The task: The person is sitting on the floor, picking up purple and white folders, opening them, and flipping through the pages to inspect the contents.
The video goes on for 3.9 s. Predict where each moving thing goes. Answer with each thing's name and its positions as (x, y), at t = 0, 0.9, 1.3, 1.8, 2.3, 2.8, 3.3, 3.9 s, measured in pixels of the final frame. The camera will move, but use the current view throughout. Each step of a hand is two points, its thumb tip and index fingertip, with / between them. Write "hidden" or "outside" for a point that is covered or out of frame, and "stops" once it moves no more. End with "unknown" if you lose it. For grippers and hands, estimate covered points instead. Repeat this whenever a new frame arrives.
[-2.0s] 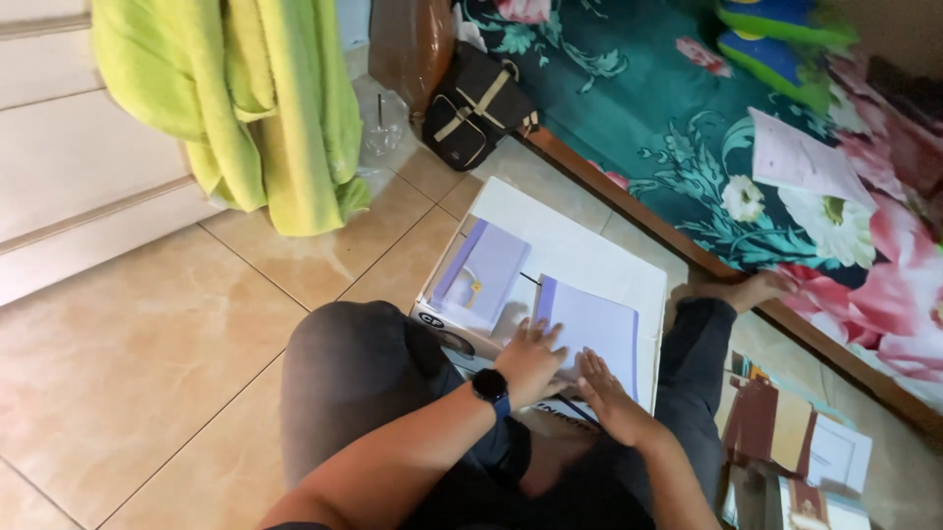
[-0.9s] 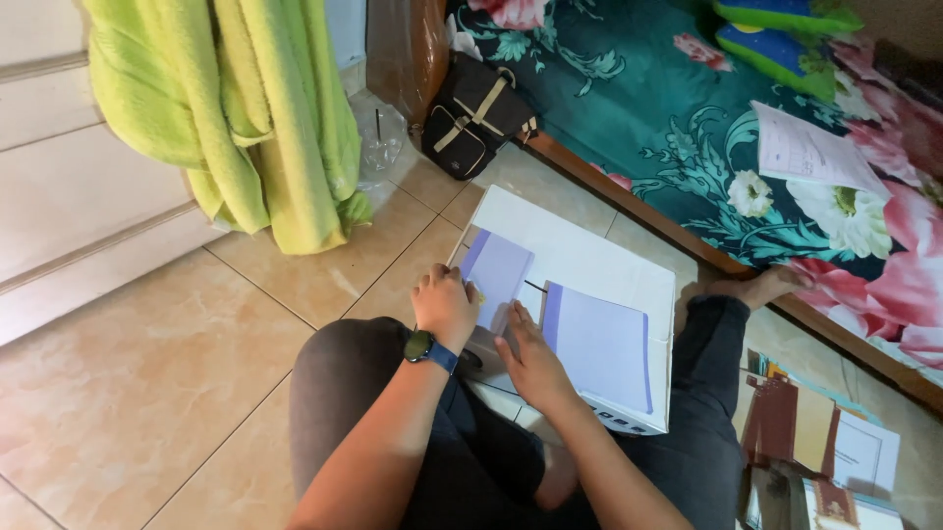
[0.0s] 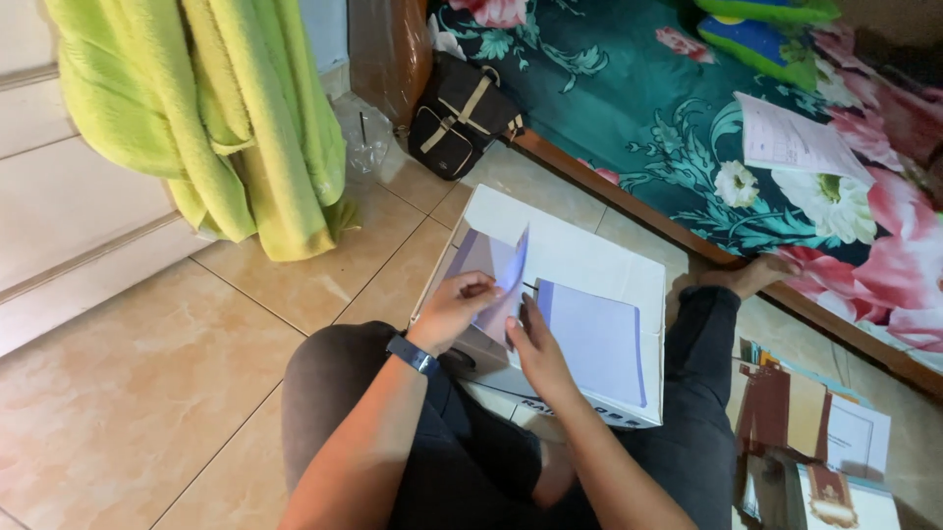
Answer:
purple folded card: (504, 287) (586, 331) stops
left hand: (498, 295)/(499, 289) (573, 375)/(551, 335) (569, 374)/(556, 337) (566, 376)/(555, 342) (565, 373)/(552, 348) (562, 375)/(548, 352) outside (619, 518)/(598, 514)
right hand: (507, 317)/(520, 297) (626, 357)/(640, 338) (619, 361)/(637, 339) (619, 359)/(630, 348) (578, 316)/(583, 290) (574, 316)/(584, 292) (572, 366)/(580, 334) (572, 376)/(577, 339)

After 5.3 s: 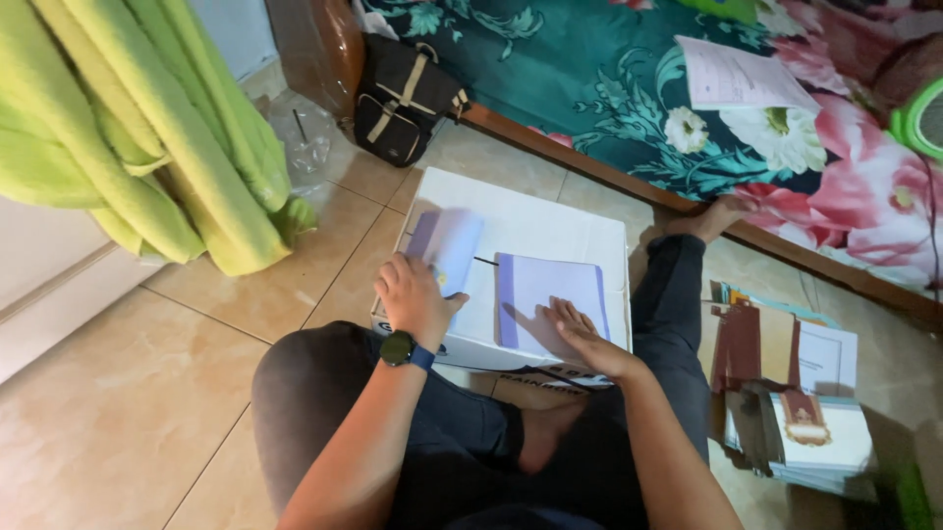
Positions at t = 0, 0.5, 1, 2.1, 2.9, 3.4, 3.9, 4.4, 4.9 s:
purple folded card: (443, 256) (558, 284) (547, 303) (546, 302) (540, 303) (562, 307) (562, 307) hidden hidden
purple folded card: hidden (429, 267) (429, 267) (429, 267) (429, 267) (443, 266) (473, 280) (554, 305) (546, 304)
left hand: (459, 305)/(418, 266) (576, 382)/(587, 346) (529, 361)/(519, 319) (524, 348)/(512, 316) (524, 348)/(509, 319) (461, 287)/(415, 270) (497, 308)/(494, 302) (537, 353)/(525, 312) (529, 352)/(516, 315)
right hand: (558, 318)/(550, 306) (589, 315)/(593, 309) (578, 335)/(590, 315) (534, 288)/(541, 262) (559, 293)/(581, 273) (524, 325)/(519, 305) (536, 290)/(523, 303) (589, 320)/(609, 300) (562, 329)/(588, 303)

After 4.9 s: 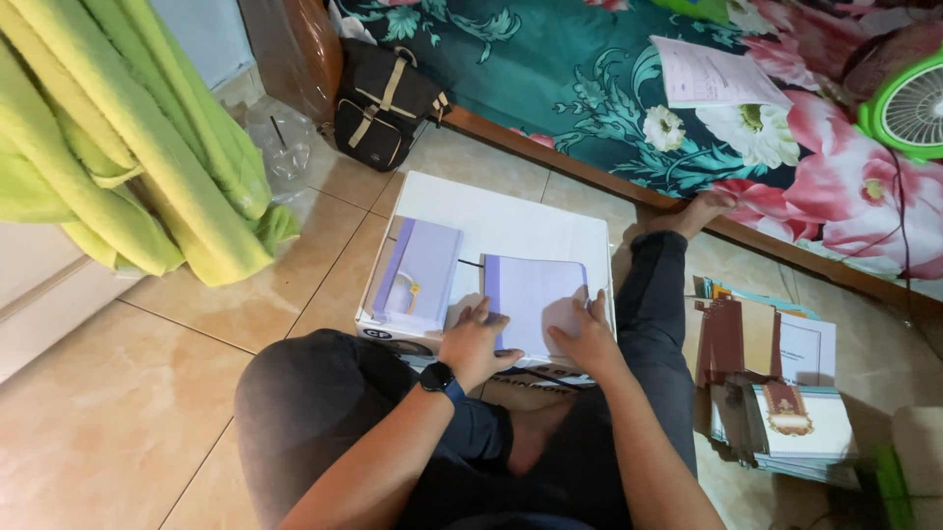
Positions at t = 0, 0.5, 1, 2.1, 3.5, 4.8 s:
purple folded card: (417, 272) (417, 272) (417, 272) (417, 272) (547, 299) (535, 303)
left hand: (519, 355)/(505, 319) (519, 356)/(508, 312) (518, 352)/(506, 326) (516, 346)/(502, 325) (536, 363)/(529, 318) (515, 349)/(505, 326)
right hand: (551, 331)/(576, 303) (556, 327)/(578, 302) (530, 322)/(535, 292) (520, 328)/(527, 295) (581, 315)/(594, 298) (524, 293)/(531, 264)

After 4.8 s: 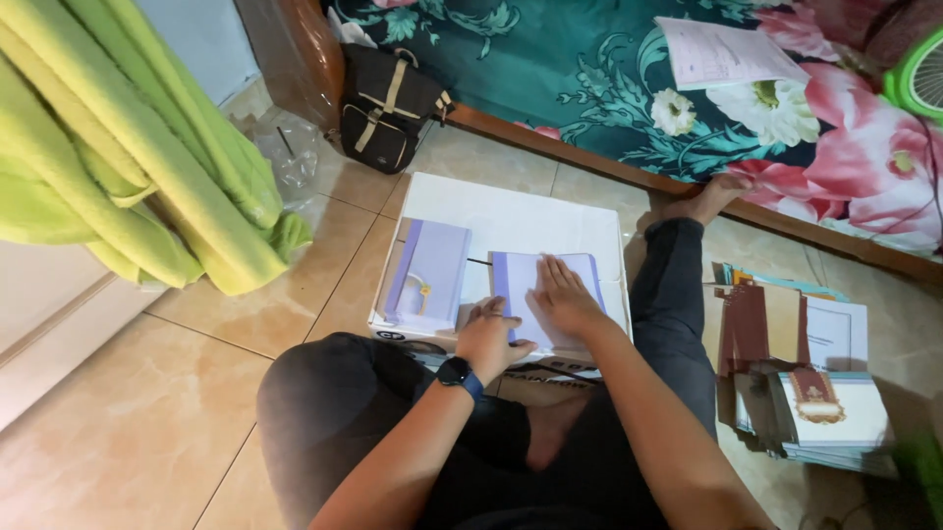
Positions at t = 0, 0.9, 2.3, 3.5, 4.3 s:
purple folded card: (427, 274) (430, 270) (551, 304) stops
left hand: (528, 348)/(517, 325) (453, 292)/(400, 286) (554, 372)/(543, 324) (544, 347)/(523, 317) (540, 345)/(516, 319)
right hand: (536, 290)/(541, 261) (544, 366)/(549, 324) (613, 321)/(612, 303) (565, 354)/(590, 299) (534, 287)/(540, 259)

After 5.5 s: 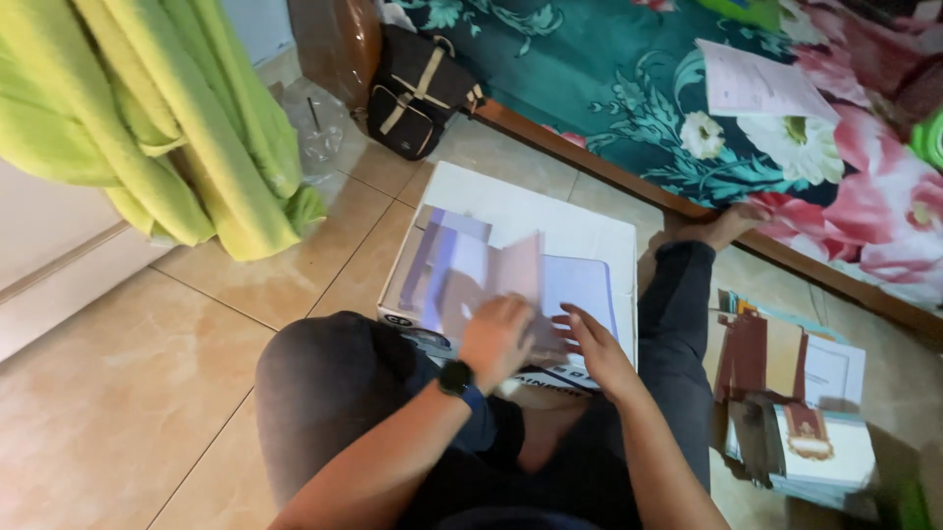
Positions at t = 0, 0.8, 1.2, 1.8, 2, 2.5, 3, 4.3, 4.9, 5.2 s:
purple folded card: (488, 287) (556, 301) (554, 301) (555, 300) (552, 301) (561, 300) (561, 304) hidden hidden hidden
purple folded card: (445, 240) (445, 240) (445, 240) (445, 240) (445, 240) (445, 240) (452, 257) (562, 301) stops
left hand: (531, 334)/(530, 317) (557, 350)/(540, 308) (550, 346)/(538, 311) (546, 343)/(540, 314) (547, 340)/(538, 312) (536, 343)/(532, 327) (470, 295)/(421, 265) (553, 351)/(541, 317) (548, 346)/(535, 314) (548, 344)/(535, 313)
right hand: (572, 313)/(561, 306) (599, 320)/(611, 294) (589, 321)/(602, 295) (551, 300)/(554, 272) (546, 293)/(553, 265) (563, 350)/(559, 314) (559, 353)/(558, 318) (602, 323)/(615, 307) (586, 330)/(600, 311) (587, 334)/(598, 316)

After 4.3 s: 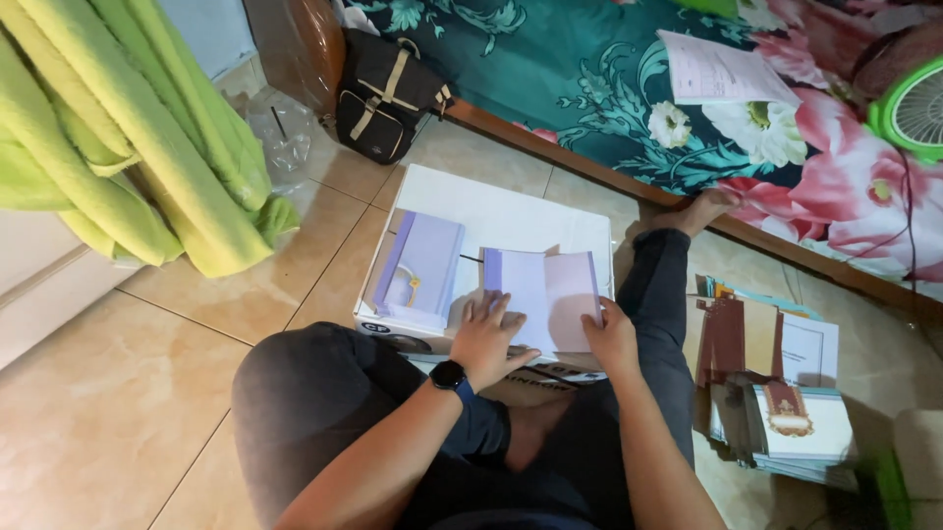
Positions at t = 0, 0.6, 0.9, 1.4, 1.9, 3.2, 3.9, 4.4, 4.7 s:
purple folded card: (418, 268) (418, 268) (418, 268) (418, 268) (418, 268) (544, 284) (534, 298) stops
left hand: (537, 349)/(523, 317) (532, 345)/(517, 314) (531, 343)/(517, 313) (525, 348)/(512, 320) (526, 337)/(515, 315) (559, 355)/(554, 326) (533, 346)/(514, 303) (530, 348)/(513, 312) (528, 350)/(515, 321)
right hand: (584, 318)/(597, 300) (568, 326)/(581, 306) (569, 330)/(579, 311) (530, 288)/(532, 263) (538, 338)/(536, 306) (576, 311)/(581, 299) (568, 326)/(588, 302) (564, 328)/(577, 308) (564, 333)/(588, 305)

